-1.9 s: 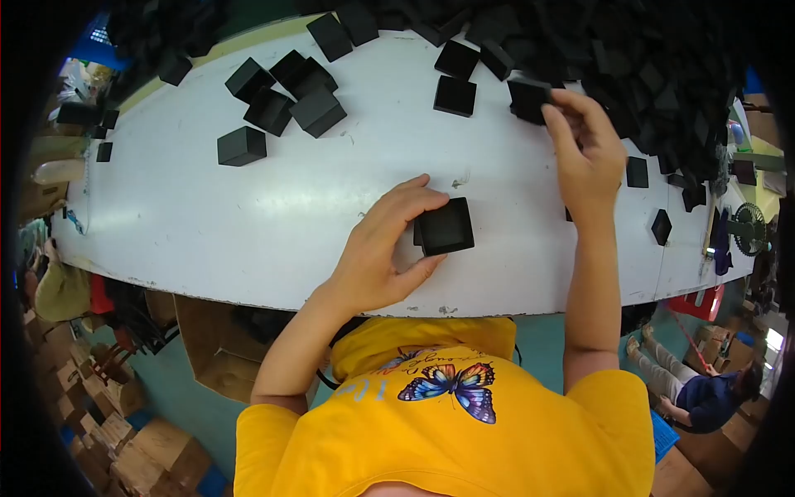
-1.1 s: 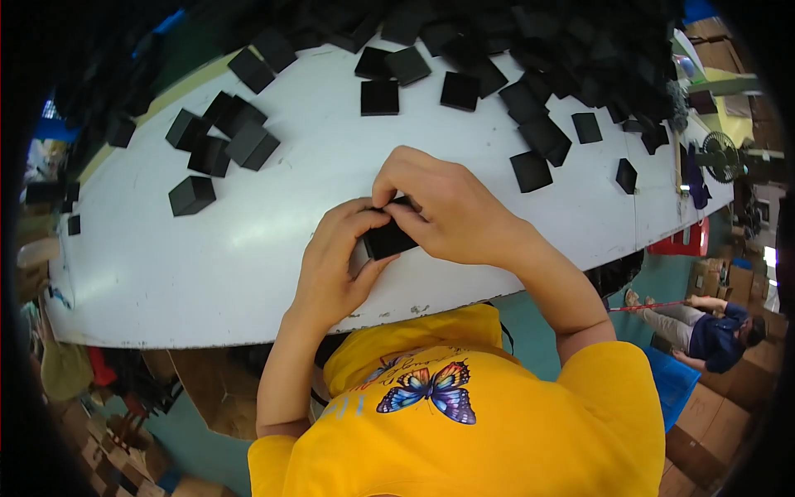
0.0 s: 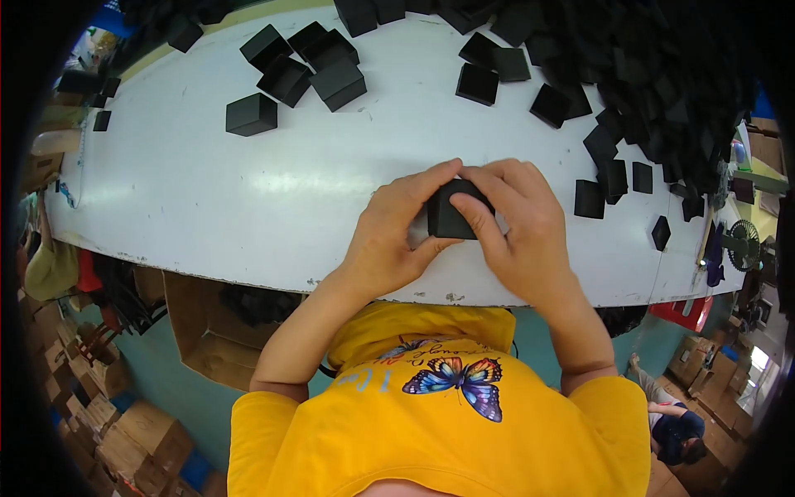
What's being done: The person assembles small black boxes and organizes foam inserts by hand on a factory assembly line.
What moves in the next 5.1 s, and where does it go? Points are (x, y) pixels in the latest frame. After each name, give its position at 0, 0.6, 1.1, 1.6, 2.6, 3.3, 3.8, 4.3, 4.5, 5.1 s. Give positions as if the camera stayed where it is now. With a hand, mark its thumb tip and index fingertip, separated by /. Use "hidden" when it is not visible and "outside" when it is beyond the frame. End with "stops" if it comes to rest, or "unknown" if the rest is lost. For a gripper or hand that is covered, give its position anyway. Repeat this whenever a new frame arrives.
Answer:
small black box base: (435, 221) (435, 229) (432, 225) (446, 227) (459, 219) (459, 219) hidden hidden hidden hidden
small black box base: (338, 84) (338, 84) (338, 84) (338, 84) (358, 116) (461, 222) (458, 221) (464, 221) (465, 220) (439, 222)
black square foam insert: (477, 84) (477, 84) (477, 84) (477, 84) (483, 81) (473, 224) (471, 218) (467, 220) (469, 220) hidden
small black box lid: (612, 179) (612, 179) (612, 179) (612, 179) (612, 179) (612, 179) (612, 179) (618, 172) (527, 189) (459, 222)
left hand: (453, 237)/(454, 168) (441, 235)/(460, 185) (439, 235)/(446, 158) (435, 240)/(462, 187) (366, 154)/(355, 114) (457, 244)/(458, 156) (461, 250)/(460, 238) (462, 250)/(457, 185) (466, 254)/(451, 167) (439, 249)/(452, 159)
right hand: (460, 204)/(466, 178) (450, 214)/(457, 170) (451, 251)/(436, 201) (454, 244)/(439, 205) (502, 101)/(498, 89) (505, 276)/(495, 242) (495, 273)/(511, 249) (611, 172)/(621, 154) (553, 168)/(524, 160) (462, 197)/(460, 186)

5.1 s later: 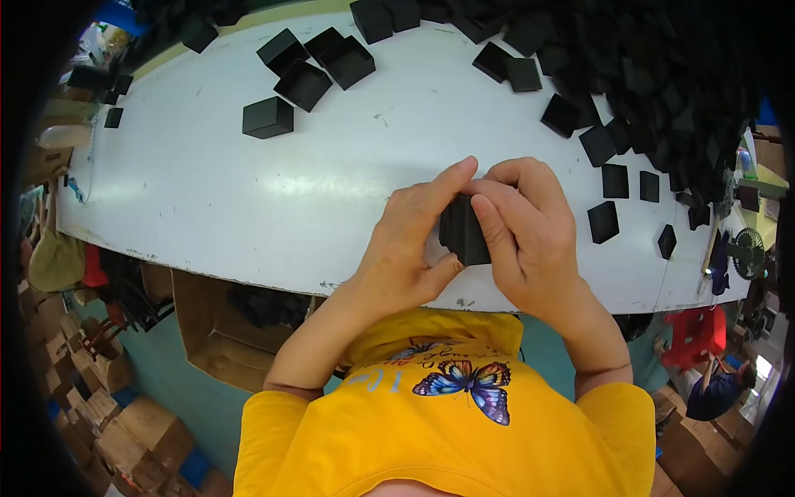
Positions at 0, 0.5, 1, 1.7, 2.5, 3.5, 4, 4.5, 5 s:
small black box base: (453, 229) (459, 235) (460, 236) (457, 247) (460, 242) (471, 213) (473, 230) (466, 259) (464, 271)
small black box lid: (473, 229) (475, 231) (475, 228) (478, 227) (481, 225) (472, 199) (442, 207) (444, 239) (446, 256)
left hand: (453, 255)/(468, 168) (464, 257)/(441, 223) (462, 259)/(446, 237) (461, 264)/(460, 223) (462, 260)/(449, 235) (472, 245)/(457, 174) (476, 246)/(457, 144) (457, 270)/(451, 184) (479, 305)/(465, 202)
right hand: (478, 205)/(476, 194) (484, 206)/(476, 196) (481, 204)/(477, 201) (464, 273)/(433, 217) (454, 267)/(434, 232) (475, 254)/(508, 168) (470, 251)/(514, 195) (460, 277)/(503, 230) (459, 293)/(499, 241)

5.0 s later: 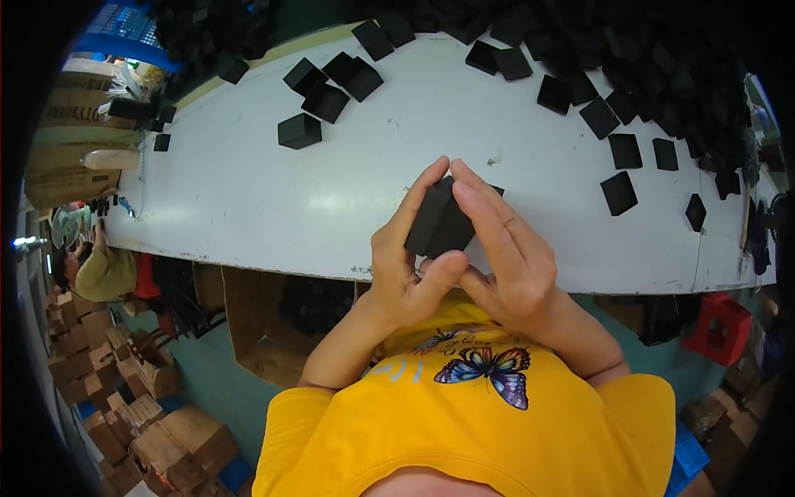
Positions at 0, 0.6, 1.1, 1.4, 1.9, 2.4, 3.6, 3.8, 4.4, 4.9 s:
small black box base: (469, 238) (469, 238) (469, 238) (469, 238) (453, 222) hidden hidden hidden hidden hidden
small black box base: (446, 224) (444, 226) (468, 193) (462, 197) (419, 212) hidden hidden hidden hidden hidden
small black box lid: (434, 215) (429, 211) (442, 203) (454, 174) (416, 202) hidden hidden hidden hidden hidden
small black box base: (299, 132) (299, 132) (299, 132) (299, 132) (299, 132) (299, 132) (497, 200) (495, 200) (505, 200) (505, 212)
black square foam insert: (555, 94) (555, 94) (555, 94) (555, 94) (555, 94) (555, 94) (506, 195) (502, 196) (506, 202) hidden
small black box lid: (619, 193) (619, 193) (619, 193) (619, 193) (619, 193) (619, 193) (619, 193) (619, 193) (608, 190) (509, 196)
left hand: (466, 256)/(438, 164) (456, 263)/(427, 189) (386, 225)/(423, 152) (457, 215)/(436, 137) (424, 215)/(392, 171) (246, 270)/(213, 265) (485, 226)/(490, 178) (486, 225)/(496, 203) (497, 223)/(495, 184) (498, 231)/(488, 155)
right hand: (445, 245)/(459, 185) (472, 248)/(457, 177) (499, 198)/(472, 168) (485, 204)/(476, 154) (445, 248)/(440, 181) (313, 301)/(298, 284) (521, 228)/(516, 207) (511, 224)/(514, 208) (600, 213)/(607, 198) (513, 168)/(509, 170)

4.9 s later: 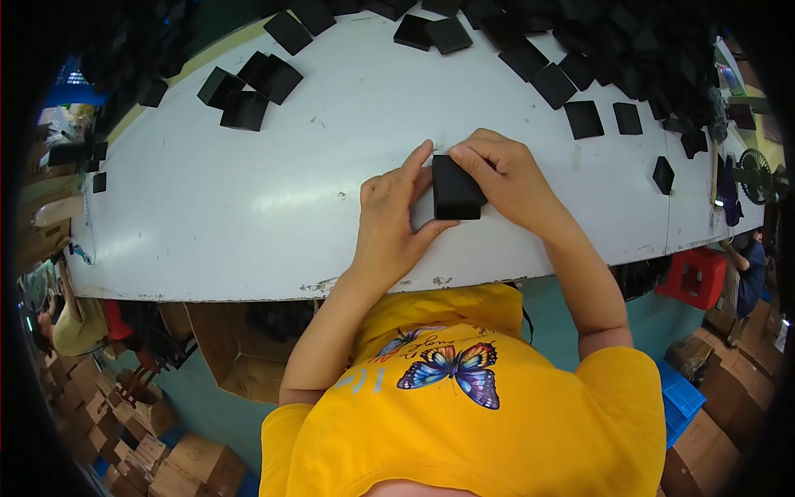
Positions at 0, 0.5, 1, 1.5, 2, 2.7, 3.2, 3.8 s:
small black box base: (453, 209) (438, 212) (437, 206) stops
small black box lid: (457, 184) (454, 206) (451, 200) (455, 195) hidden hidden hidden hidden
small black box base: (244, 111) (244, 111) (244, 111) (243, 115) (460, 204) (458, 203) (452, 199) (436, 210)
black square foam insert: (448, 35) (448, 35) (448, 35) (443, 33) (483, 136) (460, 203) (453, 199) hidden
small black box lid: (553, 86) (553, 86) (553, 86) (553, 86) (553, 86) (553, 86) (554, 96) (457, 201)
left hand: (449, 226)/(427, 146) (451, 227)/(457, 169) (445, 233)/(442, 166) (262, 127)/(240, 123) (449, 236)/(431, 155) (442, 229)/(456, 193) (453, 230)/(434, 166) (447, 220)/(442, 160)
right hand: (458, 156)/(454, 158) (461, 181)/(460, 168) (459, 182)/(454, 162) (440, 55)/(452, 26) (505, 134)/(497, 109) (465, 186)/(463, 171) (548, 112)/(563, 85) (469, 239)/(454, 196)

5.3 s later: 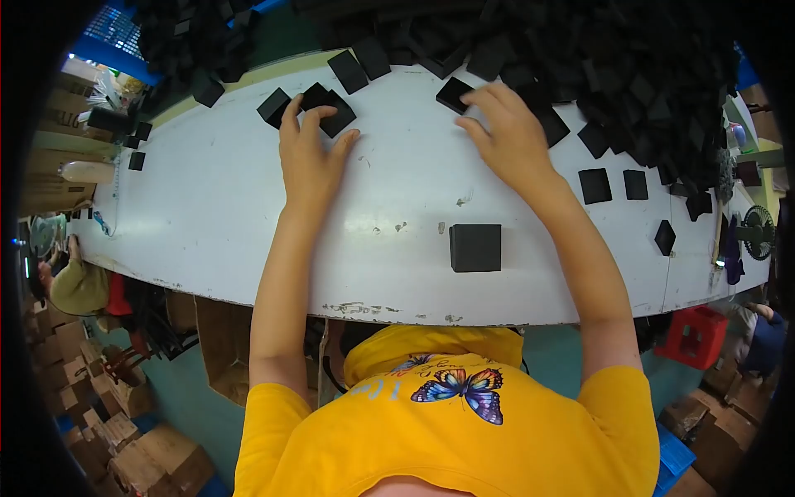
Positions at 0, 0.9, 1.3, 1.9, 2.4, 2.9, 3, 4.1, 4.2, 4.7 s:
small black box base: (334, 114) (484, 248) (490, 249) (490, 251) (469, 256) (471, 250) stops
black square foam insert: (455, 94) (490, 247) (490, 251) (491, 254) hidden hidden hidden hidden hidden hidden
small black box lid: (553, 127) (553, 127) (553, 127) (520, 203) (486, 254) (483, 248) (493, 248) (487, 245) (487, 245) hidden
small black box base: (275, 108) (275, 108) (275, 108) (275, 108) (275, 108) (275, 108) (275, 108) (325, 183) (358, 195) (490, 260)
black square foam insert: (314, 97) (314, 97) (314, 97) (314, 97) (314, 97) (314, 97) (314, 97) (344, 97) (420, 114) (511, 259)
left hand: (347, 132)/(327, 107) (478, 279)/(479, 230) (479, 275)/(485, 245) (486, 279)/(478, 223) (479, 271)/(477, 212) (487, 287)/(494, 241) (465, 281)/(465, 216) (345, 207)/(296, 154) (374, 223)/(311, 155) (483, 284)/(490, 212)
right hand: (466, 120)/(470, 107) (513, 285)/(509, 260) (542, 201)/(545, 190) (521, 179)/(506, 182) (485, 231)/(486, 221) (490, 224)/(472, 207) (506, 213)/(489, 181) (384, 101)/(374, 99) (466, 126)/(457, 111) (540, 308)/(536, 289)

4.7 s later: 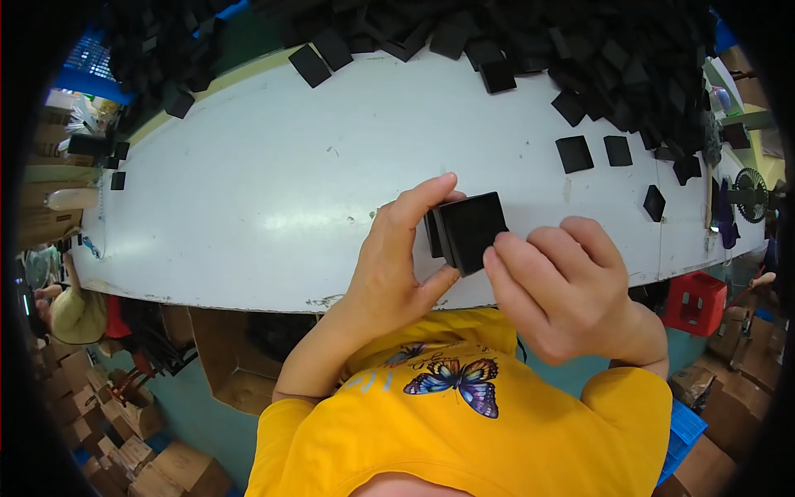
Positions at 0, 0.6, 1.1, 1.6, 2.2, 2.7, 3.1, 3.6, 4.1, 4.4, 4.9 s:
small black box base: hidden hidden hidden hidden hidden hidden (437, 241) (286, 325) hidden hidden hidden
small black box lid: hidden hidden hidden hidden hidden hidden (443, 236) (277, 320) hidden hidden hidden
small black box base: hidden hidden hidden hidden hidden hidden (451, 232) (264, 323) hidden hidden hidden
small black box lid: hidden hidden hidden hidden hidden hidden (458, 227) (254, 322) hidden hidden hidden
small black box base: (440, 234) hidden hidden hidden hidden hidden (463, 224) (250, 316) hidden hidden hidden
small black box lid: hidden hidden hidden hidden hidden hidden (468, 222) (242, 317) hidden hidden hidden
small black box base: (462, 236) (467, 230) (466, 223) (460, 243) (447, 244) (451, 241) (473, 222) (238, 314) hidden hidden hidden
black square foam insert: (475, 230) (474, 227) (459, 227) hidden hidden hidden hidden hidden hidden hidden hidden
small black box lid: (574, 154) (574, 154) (575, 151) (470, 231) (457, 239) (459, 236) (480, 219) (230, 316) hidden hidden hidden
left hand: (458, 263)/(451, 185) (463, 270)/(468, 255) (475, 266)/(473, 258) (476, 269)/(455, 200) (467, 260)/(458, 195) (471, 264)/(458, 206) (471, 265)/(460, 211) (245, 340)/(208, 326) (155, 280)/(131, 275) (178, 80)/(158, 73) (211, 25)/(191, 35)
right hand: (518, 282)/(510, 261) (520, 263)/(529, 231) (595, 152)/(582, 122) (451, 182)/(437, 186) (480, 212)/(476, 186) (477, 196)/(448, 182) (467, 291)/(497, 179) (296, 341)/(268, 307) (276, 295)/(249, 280) (362, 205)/(350, 176) (362, 202)/(349, 173)

